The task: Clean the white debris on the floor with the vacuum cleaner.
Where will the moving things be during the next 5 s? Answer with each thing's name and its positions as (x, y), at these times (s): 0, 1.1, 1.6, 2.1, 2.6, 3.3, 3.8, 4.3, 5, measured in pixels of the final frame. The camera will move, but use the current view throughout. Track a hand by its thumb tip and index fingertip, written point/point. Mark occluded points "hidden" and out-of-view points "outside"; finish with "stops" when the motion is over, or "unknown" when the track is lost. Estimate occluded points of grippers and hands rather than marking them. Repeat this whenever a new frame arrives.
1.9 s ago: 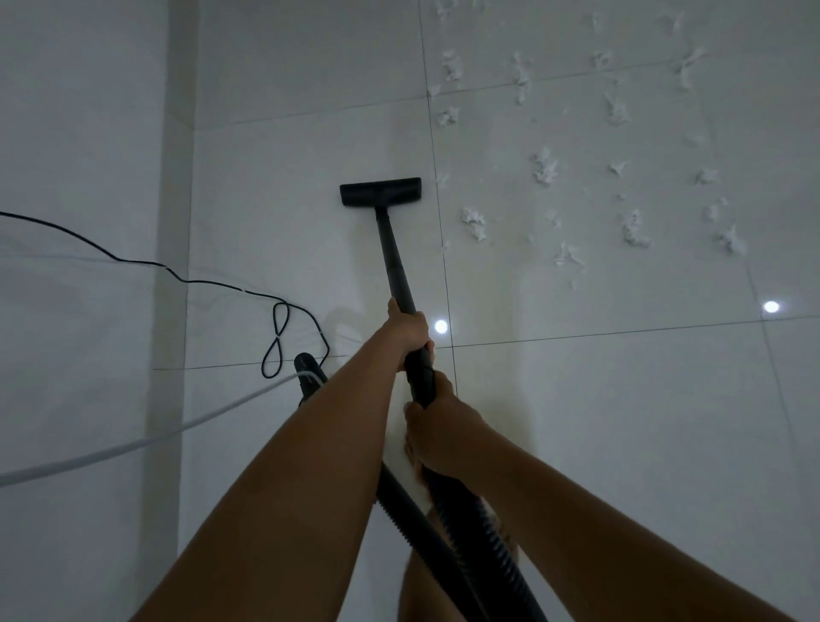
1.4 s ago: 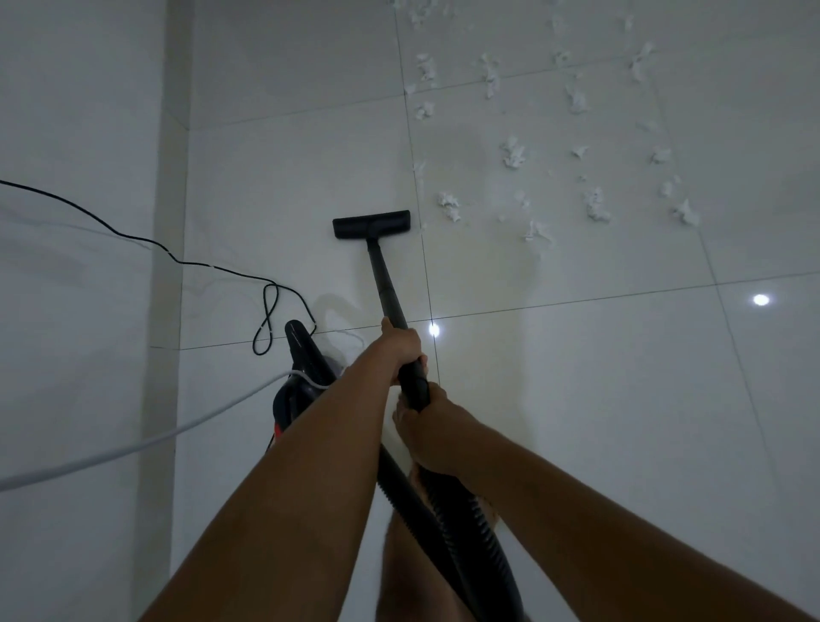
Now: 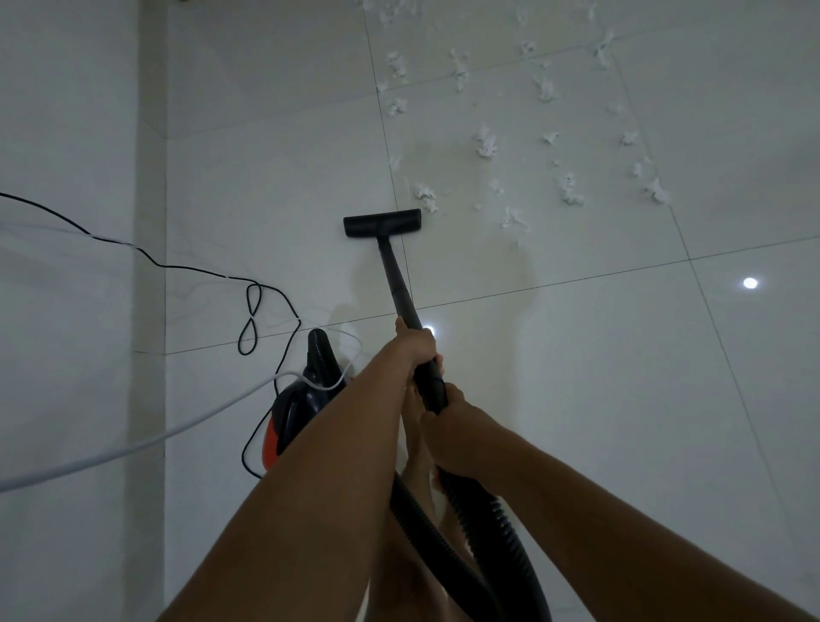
black vacuum wand with floor nozzle and hose: (406, 310) (391, 282) (384, 232) (390, 248) (386, 238) (384, 212) (391, 208) (389, 174) (394, 155)
left hand: (425, 337)/(396, 317) (413, 307)/(388, 293) (400, 260)/(376, 245) (407, 271)/(382, 257) (401, 259)/(380, 246) (398, 232)/(381, 224) (406, 230)/(388, 221) (402, 196)/(385, 190) (407, 177)/(390, 172)
right hand: (431, 418)/(440, 385) (408, 372)/(418, 347) (395, 308)/(409, 288) (396, 330)/(409, 311) (385, 317)/(405, 293) (378, 279)/(385, 264) (390, 279)/(398, 263) (389, 235)/(399, 223) (395, 210)/(406, 200)

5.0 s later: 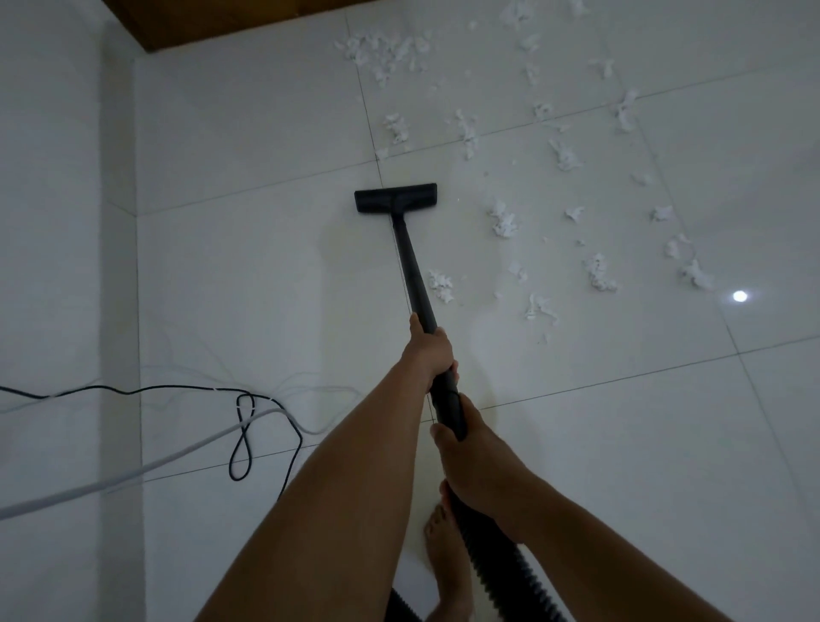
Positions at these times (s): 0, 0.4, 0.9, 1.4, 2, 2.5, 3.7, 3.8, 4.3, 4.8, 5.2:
black vacuum wand with floor nozzle and hose: (424, 313) (439, 337) (468, 377) (458, 306) (426, 189) (408, 150) (379, 78) (369, 66) (342, 26) (339, 20) (339, 11)
left hand: (439, 331)/(414, 312) (454, 355)/(429, 338) (482, 393)/(454, 371) (470, 325)/(445, 310) (441, 215)/(415, 205) (420, 173)/(395, 166) (397, 112)/(376, 111) (386, 97)/(367, 98) (360, 60)/(340, 61) (357, 54)/(338, 57) (357, 45)/(337, 49)
right hand: (439, 420)/(448, 386) (463, 461)/(474, 417) (499, 522)/(502, 476) (488, 410)/(485, 380) (449, 256)/(456, 240) (421, 207)/(428, 196) (387, 108)/(400, 116) (377, 96)/(388, 99) (344, 49)/(356, 55) (339, 41)/(351, 51) (342, 31)/(354, 40)

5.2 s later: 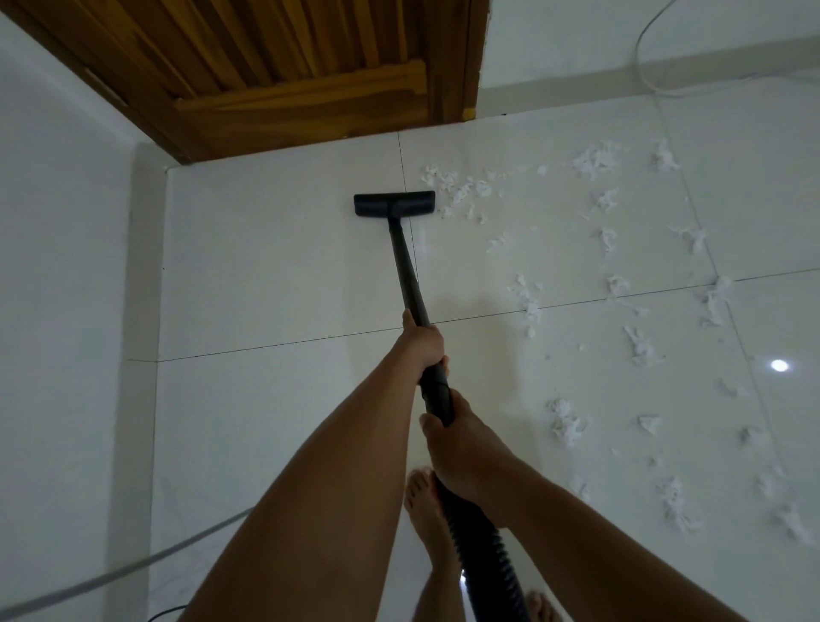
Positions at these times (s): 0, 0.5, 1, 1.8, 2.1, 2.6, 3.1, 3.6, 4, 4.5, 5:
black vacuum wand with floor nozzle and hose: (418, 309) (408, 274) (406, 295) (403, 251) (402, 242) (407, 273) (413, 253) (414, 242) (415, 270) (417, 246) (420, 221)
left hand: (432, 328)/(405, 309) (421, 293)/(400, 277) (423, 314)/(397, 296) (416, 272)/(398, 258) (414, 263)/(396, 249) (421, 295)/(401, 279) (425, 274)/(404, 257) (425, 264)/(406, 246) (426, 297)/(408, 278) (425, 277)/(410, 253) (427, 254)/(413, 230)
right hand: (430, 408)/(438, 380) (412, 361)/(419, 341) (413, 389)/(426, 365) (401, 333)/(409, 320) (398, 319)/(406, 309) (405, 360)/(418, 345) (410, 333)/(418, 321) (411, 320)/(418, 309) (409, 360)/(419, 346) (413, 331)/(416, 319) (411, 297)/(414, 292)

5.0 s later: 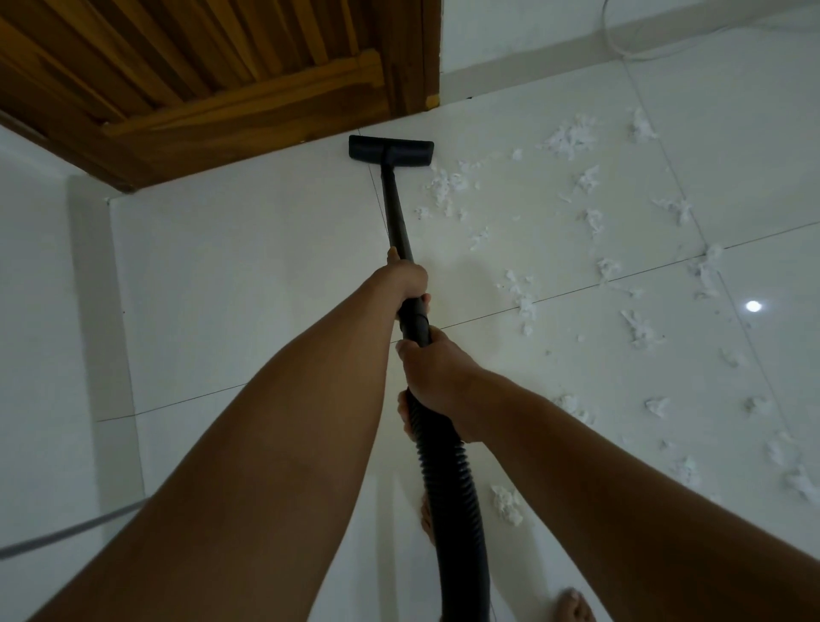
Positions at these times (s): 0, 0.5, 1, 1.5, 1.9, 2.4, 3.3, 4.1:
black vacuum wand with floor nozzle and hose: (402, 249) (411, 272) (407, 267) (400, 281) (406, 343) (497, 488) (558, 555) outside
left hand: (414, 281)/(394, 252) (426, 303)/(400, 274) (421, 290)/(401, 270) (417, 296)/(397, 283) (425, 353)/(402, 337) (509, 482)/(478, 456) (560, 546)/(525, 510) outside
right hand: (406, 348)/(408, 335) (422, 388)/(420, 368) (420, 375)/(423, 357) (418, 390)/(419, 371) (440, 466)/(443, 433) outside/(556, 618) outside outside

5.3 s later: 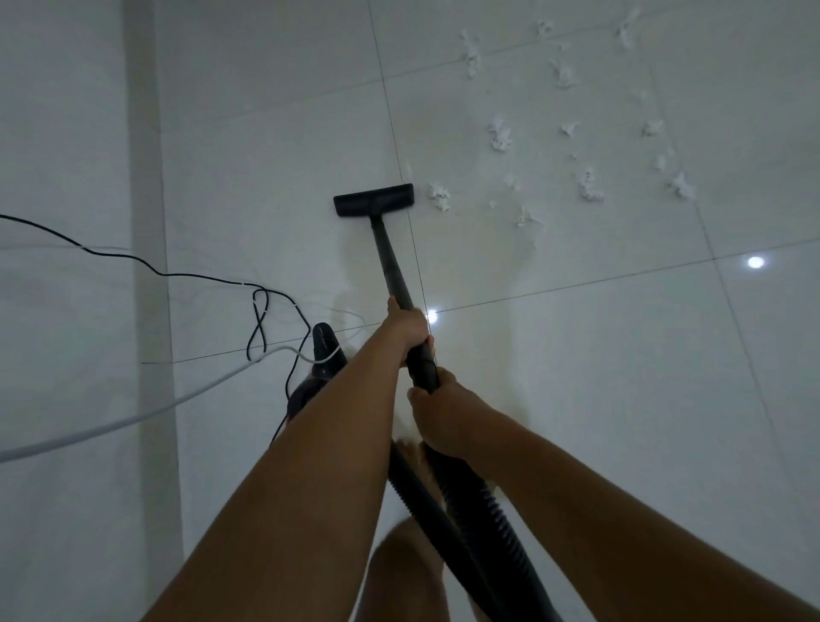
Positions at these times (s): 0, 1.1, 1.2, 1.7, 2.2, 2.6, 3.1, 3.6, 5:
black vacuum wand with floor nozzle and hose: (400, 292) (449, 391) (452, 379) (468, 312) (478, 251) (476, 208) (461, 113) (448, 55) outside
left hand: (416, 316)/(391, 297) (462, 404)/(437, 375) (465, 393)/(441, 365) (480, 334)/(455, 312) (488, 276)/(462, 259) (488, 235)/(463, 224) (473, 145)/(449, 141) (460, 92)/(437, 94) (462, 2)/(446, 13)
right hand: (418, 389)/(428, 372) (453, 524)/(460, 500) (454, 508)/(457, 485) (477, 416)/(481, 404) (493, 337)/(494, 331) (494, 280)/(497, 277) (480, 161)/(485, 168) (459, 90)/(464, 106) outside

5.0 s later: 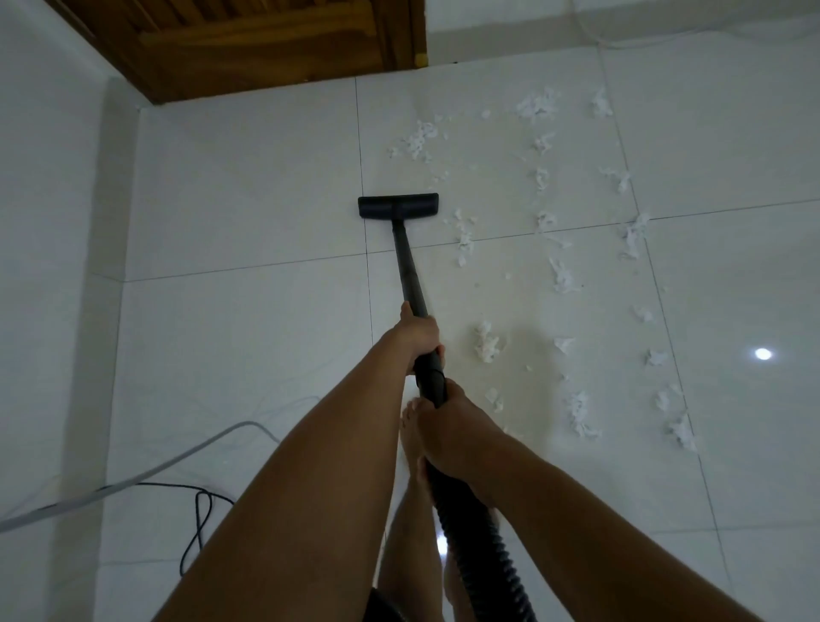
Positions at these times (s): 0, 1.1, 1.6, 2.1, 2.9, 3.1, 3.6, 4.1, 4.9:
black vacuum wand with floor nozzle and hose: (415, 300) (419, 256) (414, 224) (410, 182) (397, 157) (392, 159) (386, 139) (397, 107) (395, 101)
left hand: (431, 322)/(416, 309) (433, 278)/(409, 265) (428, 247)/(407, 235) (424, 207)/(401, 197) (410, 196)/(400, 185) (409, 202)/(398, 190) (403, 181)/(390, 169) (409, 149)/(400, 140) (412, 148)/(408, 147)
right hand: (421, 398)/(426, 386) (425, 337)/(434, 325) (418, 298)/(427, 290) (414, 243)/(422, 242) (393, 218)/(395, 220) (391, 220)/(391, 226) (385, 194)/(387, 199) (394, 158)/(394, 167) (389, 160)/(390, 171)

